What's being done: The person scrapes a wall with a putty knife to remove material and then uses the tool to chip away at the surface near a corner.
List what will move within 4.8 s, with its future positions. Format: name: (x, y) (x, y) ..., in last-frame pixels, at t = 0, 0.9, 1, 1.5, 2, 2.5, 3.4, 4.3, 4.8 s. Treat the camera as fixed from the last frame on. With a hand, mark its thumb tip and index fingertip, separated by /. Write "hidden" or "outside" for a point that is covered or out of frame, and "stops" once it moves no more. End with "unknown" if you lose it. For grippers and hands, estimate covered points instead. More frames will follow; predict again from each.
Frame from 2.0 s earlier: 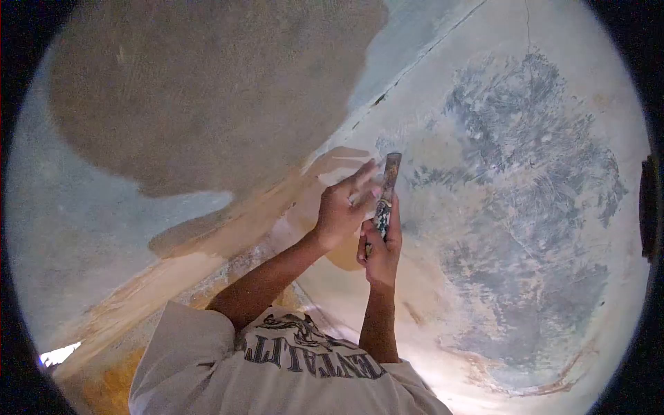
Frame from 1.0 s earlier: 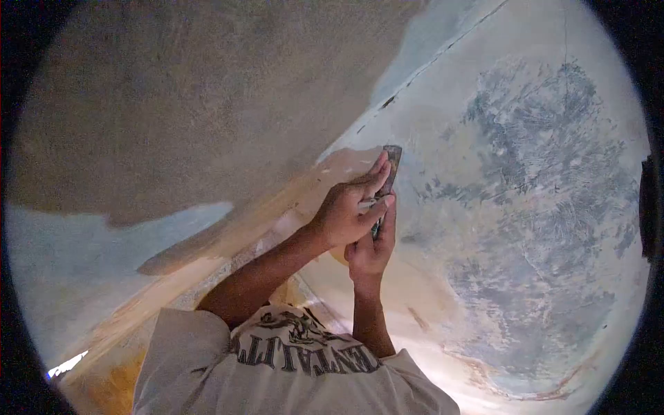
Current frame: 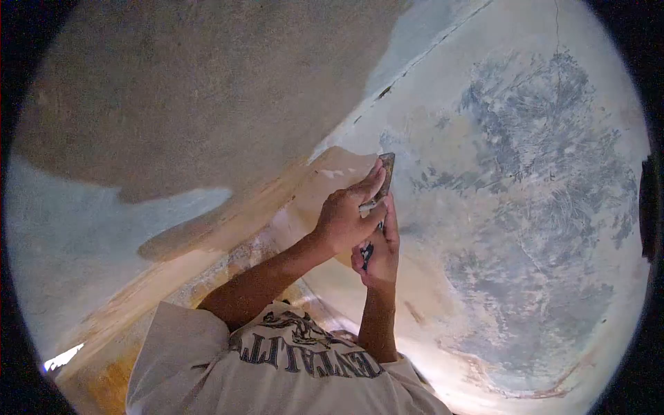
putty knife with paint-speckled dark handle: (380, 201) (378, 197) (374, 192) (376, 191) (378, 196) (378, 192) (371, 186) (390, 234) (386, 208)
small gray metal tool: (368, 206) (364, 204) (363, 193) (365, 191) (365, 200) (368, 195) hidden (362, 234) (373, 218)
left hand: (383, 205)/(382, 168) (380, 204)/(382, 165) (378, 193)/(379, 154) (380, 199)/(382, 160) (383, 200)/(385, 163) (380, 197)/(383, 158) (370, 186)/(372, 148) (388, 231)/(384, 201) (386, 212)/(388, 173)
right hand: (368, 230)/(381, 196) (363, 215)/(380, 185) (365, 217)/(380, 187) (366, 217)/(382, 189) (367, 217)/(387, 193) (358, 224)/(368, 199) (354, 213)/(366, 183) (381, 265)/(390, 229) (375, 226)/(390, 196)

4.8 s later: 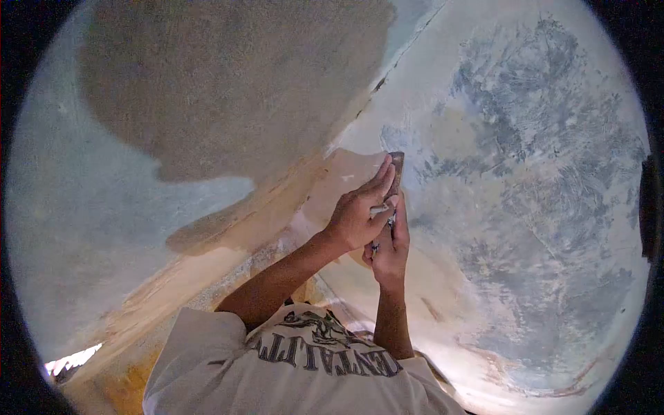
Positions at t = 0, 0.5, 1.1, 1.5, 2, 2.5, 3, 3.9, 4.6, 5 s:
putty knife with paint-speckled dark handle: (391, 199) (388, 192) (387, 185) (386, 181) (389, 198) (391, 195) (396, 217) (416, 284) (392, 294) (323, 339)
small gray metal tool: (379, 210) (371, 204) (372, 199) (372, 196) (370, 208) (375, 217) (378, 225) (410, 289) (374, 307) (313, 353)
left hand: (391, 203)/(391, 164) (388, 198)/(387, 162) (385, 193)/(386, 148) (384, 194)/(385, 149) (385, 205)/(390, 162) (387, 204)/(386, 164) (396, 223)/(392, 193) (417, 291)/(414, 269) (396, 298)/(386, 279) (328, 350)/(318, 332)
right hand: (380, 218)/(395, 187) (377, 215)/(392, 189) (375, 203)/(388, 179) (371, 198)/(386, 174) (374, 216)/(384, 193) (380, 217)/(393, 191) (383, 236)/(403, 209) (408, 299)/(418, 280) (385, 316)/(395, 291) (321, 354)/(321, 328)

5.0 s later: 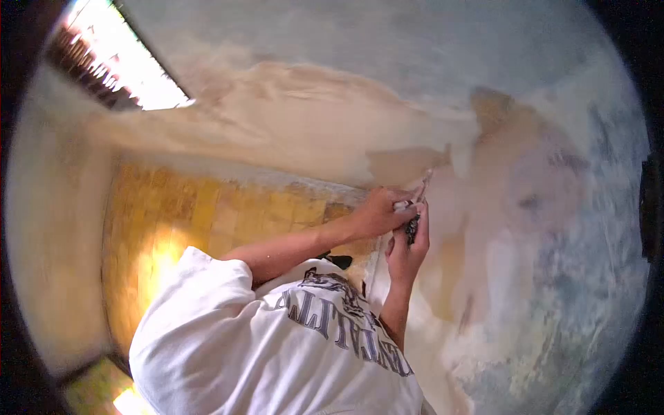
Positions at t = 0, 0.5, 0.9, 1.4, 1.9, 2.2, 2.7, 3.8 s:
putty knife with paint-speckled dark handle: (416, 205) (165, 199) (117, 221) (104, 185) (89, 179) (75, 191) (74, 167) (87, 183)
small gray metal tool: (400, 205) (156, 202) (115, 230) (101, 200) (89, 193) (75, 203) (71, 180) (80, 184)
left hand: (418, 210)/(421, 193) (157, 193)/(162, 180) (113, 218)/(120, 217) (101, 187)/(107, 189) (89, 183)/(93, 185) (74, 195)/(80, 193) (72, 173)/(77, 167) (80, 188)/(88, 180)
right hand: (396, 223)/(419, 201) (163, 212)/(162, 183) (120, 231)/(109, 210) (108, 193)/(102, 181) (91, 185)/(86, 176) (76, 197)/(72, 188) (72, 176)/(74, 162) (82, 191)/(91, 183)

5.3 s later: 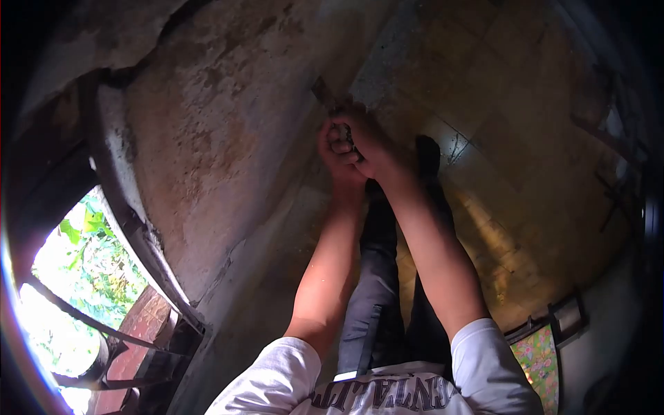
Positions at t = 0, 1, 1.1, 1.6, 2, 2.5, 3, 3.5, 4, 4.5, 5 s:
putty knife with paint-speckled dark handle: (335, 112) (333, 127) (336, 126) (334, 125) (328, 127) (324, 134) (326, 131) (331, 131) (329, 127) (332, 128) (329, 135)
left hand: (322, 122)/(330, 134) (299, 123)/(329, 118) (307, 122)/(335, 115) (320, 107)/(325, 134) (312, 108)/(322, 125) (306, 118)/(325, 115) (305, 118)/(334, 108) (308, 119)/(339, 108) (307, 114)/(338, 106) (311, 113)/(339, 106) (303, 118)/(338, 107)
right hand: (335, 119)/(334, 121) (317, 112)/(313, 95) (318, 114)/(313, 98) (322, 113)/(316, 111) (317, 107)/(308, 97) (313, 125)/(306, 115) (320, 141)/(317, 129) (320, 148)/(319, 137) (321, 141)/(322, 132) (321, 138)/(319, 134) (321, 140)/(319, 127)

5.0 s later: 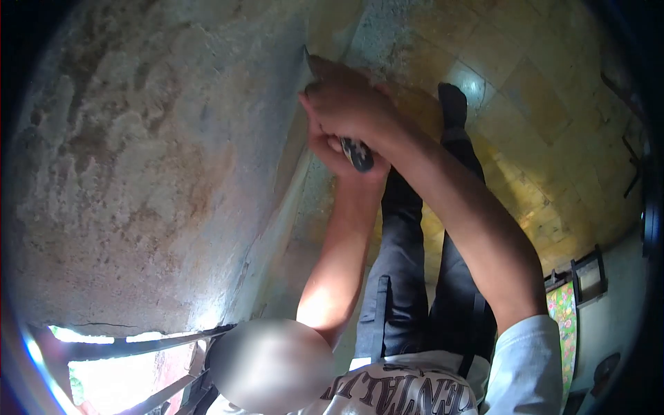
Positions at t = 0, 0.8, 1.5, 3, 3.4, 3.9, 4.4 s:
putty knife with paint-speckled dark handle: (336, 114) (347, 107) (342, 107) (337, 107) (345, 94) (343, 110) (347, 103)
left hand: (295, 99)/(343, 76) (303, 85)/(352, 65) (300, 89)/(347, 72) (295, 83)/(340, 66) (304, 76)/(344, 60) (300, 83)/(353, 63) (304, 80)/(355, 62)
right hand: (327, 120)/(321, 101) (336, 115)/(327, 100) (327, 112)/(327, 102) (315, 105)/(319, 99) (328, 106)/(330, 96) (334, 103)/(332, 94) (334, 104)/(329, 94)

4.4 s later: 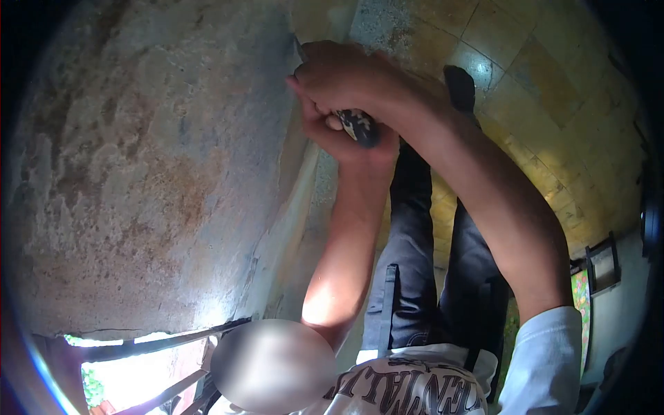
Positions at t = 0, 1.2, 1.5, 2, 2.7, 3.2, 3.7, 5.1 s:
putty knife with paint-speckled dark handle: (336, 98) (334, 104) (335, 97) (330, 102) (331, 107) (328, 102) (316, 112) (333, 109)
left hand: (287, 79)/(336, 55) (289, 91)/(330, 71) (291, 85)/(331, 66) (287, 87)/(331, 63) (292, 95)/(343, 67) (273, 93)/(341, 69) (290, 94)/(329, 81) (303, 78)/(340, 66)
right hand: (325, 99)/(320, 88) (326, 102)/(322, 95) (324, 107)/(319, 94) (316, 112)/(312, 100) (319, 116)/(318, 100) (309, 103)/(312, 97) (303, 104)/(303, 43) (309, 89)/(303, 51)

